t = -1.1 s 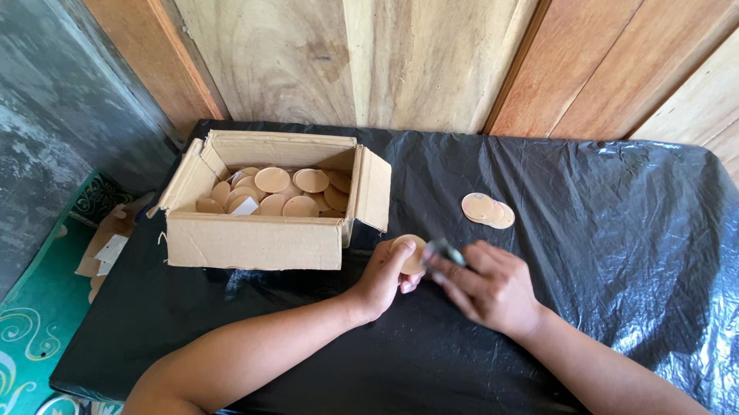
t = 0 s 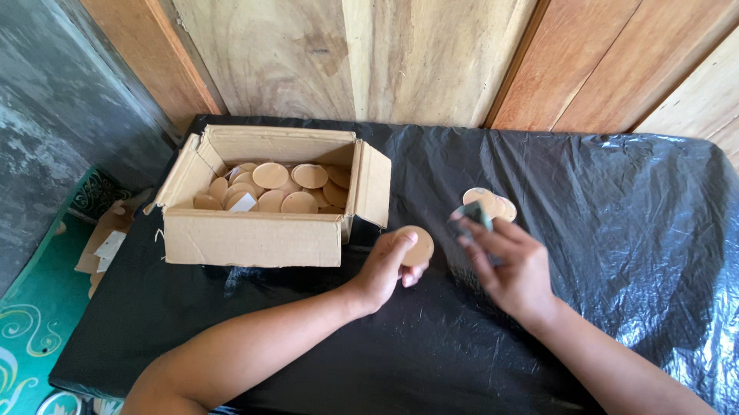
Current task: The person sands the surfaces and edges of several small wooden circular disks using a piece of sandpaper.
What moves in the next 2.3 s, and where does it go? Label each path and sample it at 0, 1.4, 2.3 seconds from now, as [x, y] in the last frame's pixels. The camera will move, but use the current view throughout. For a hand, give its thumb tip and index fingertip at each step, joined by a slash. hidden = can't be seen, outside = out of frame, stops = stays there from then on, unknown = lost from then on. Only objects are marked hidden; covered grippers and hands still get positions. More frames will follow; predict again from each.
folded green sandpaper: [471, 217] [446, 239] [453, 237]
right hand: [462, 247]/[458, 235] [445, 267]/[435, 251] [444, 262]/[433, 246]

